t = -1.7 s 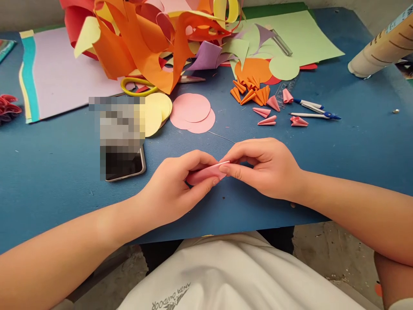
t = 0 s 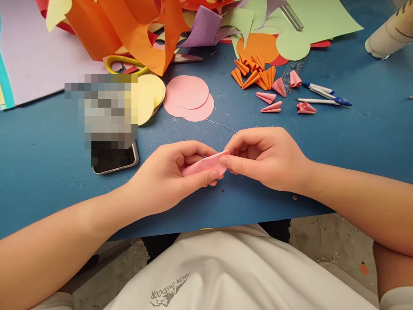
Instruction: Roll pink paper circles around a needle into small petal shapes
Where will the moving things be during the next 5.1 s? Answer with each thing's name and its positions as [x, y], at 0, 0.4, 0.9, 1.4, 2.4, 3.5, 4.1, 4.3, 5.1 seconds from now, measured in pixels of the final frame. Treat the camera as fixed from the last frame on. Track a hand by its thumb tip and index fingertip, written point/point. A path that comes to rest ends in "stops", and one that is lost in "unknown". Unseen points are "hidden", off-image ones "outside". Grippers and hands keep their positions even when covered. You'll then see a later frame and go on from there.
pink paper circle: [206, 164] [206, 161] [205, 157] [202, 160] [195, 161] [209, 164] [211, 162] [216, 152] [216, 149]
left hand: [228, 172]/[222, 166] [223, 166]/[210, 157] [217, 156]/[211, 158] [207, 153]/[205, 160] [192, 157]/[189, 165] [222, 177]/[224, 156] [219, 180]/[223, 166] [222, 169]/[218, 164] [220, 165]/[211, 141]
right hand: [215, 169]/[226, 166] [218, 162]/[230, 165] [224, 154]/[229, 166] [225, 160]/[226, 171] [238, 157]/[248, 166] [220, 169]/[222, 176] [222, 156]/[219, 148] [228, 147]/[226, 135] [220, 167]/[219, 136]

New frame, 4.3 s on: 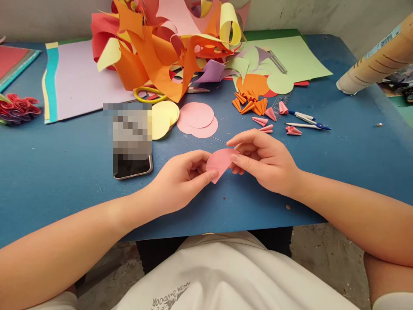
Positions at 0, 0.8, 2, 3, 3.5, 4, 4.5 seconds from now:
pink paper circle: [220, 163] [220, 160] [224, 162] [223, 165] [222, 166] [224, 182] [222, 184]
left hand: [225, 176]/[221, 173] [223, 173]/[217, 154] [217, 168]/[222, 149] [219, 170]/[215, 160] [224, 168]/[213, 155] [224, 171]/[219, 166] [225, 172]/[222, 167]
right hand: [230, 158]/[228, 149] [223, 174]/[223, 150] [218, 184]/[220, 153] [224, 173]/[226, 177] [224, 176]/[226, 184] [227, 173]/[227, 178] [223, 175]/[227, 181]

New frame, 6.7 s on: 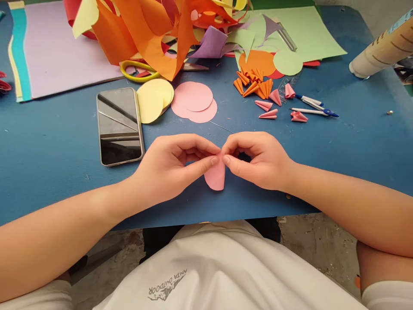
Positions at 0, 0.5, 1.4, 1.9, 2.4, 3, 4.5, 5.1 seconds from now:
pink paper circle: [216, 174] [217, 173] [216, 170] [208, 151] [214, 144] [219, 148] [214, 153] [218, 156]
left hand: [220, 162]/[223, 158] [221, 162]/[216, 167] [217, 152]/[209, 162] [207, 135]/[196, 147] [212, 137]/[206, 129] [212, 143]/[205, 154] [216, 158]/[212, 145] [219, 161]/[222, 158]
right hand: [223, 160]/[224, 165] [219, 155]/[228, 164] [216, 160]/[231, 171] [224, 154]/[251, 164] [212, 165]/[218, 144] [227, 142]/[233, 160] [225, 147]/[221, 146] [225, 146]/[224, 146]

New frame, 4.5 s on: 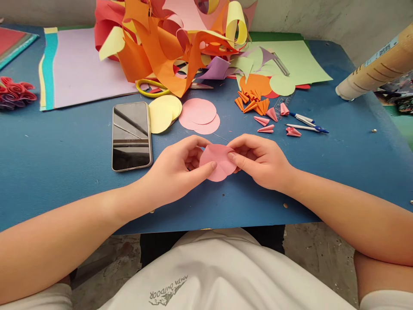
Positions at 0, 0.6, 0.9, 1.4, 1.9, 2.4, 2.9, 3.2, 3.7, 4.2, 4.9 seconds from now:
pink paper circle: [218, 162] [221, 165] [223, 162] [220, 160] [222, 166] [224, 165] [225, 170] [225, 168] [224, 163] stops
left hand: [220, 167]/[217, 155] [223, 170]/[225, 166] [215, 163]/[221, 157] [221, 167]/[218, 161] [226, 173]/[224, 165] [225, 176]/[225, 163] [216, 168]/[219, 170] [216, 167]/[214, 173] [211, 168]/[211, 173] [212, 171]/[214, 174] [212, 173]/[214, 175]
right hand: [228, 157]/[225, 156] [228, 156]/[227, 156] [234, 154]/[228, 156] [230, 156]/[225, 156] [231, 158]/[224, 161] [233, 158]/[224, 161] [232, 162]/[223, 166] [230, 165]/[222, 158] [223, 184]/[217, 153] [230, 173]/[219, 151] [228, 172]/[218, 157]

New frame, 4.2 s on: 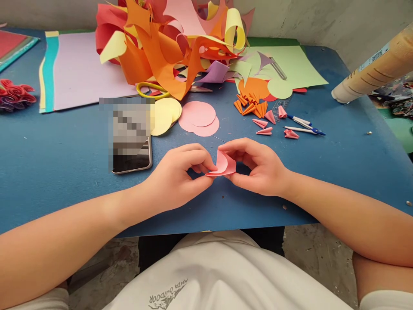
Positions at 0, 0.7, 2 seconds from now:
right hand: [229, 175]/[218, 153] [227, 174]/[218, 159] [226, 174]/[218, 165]

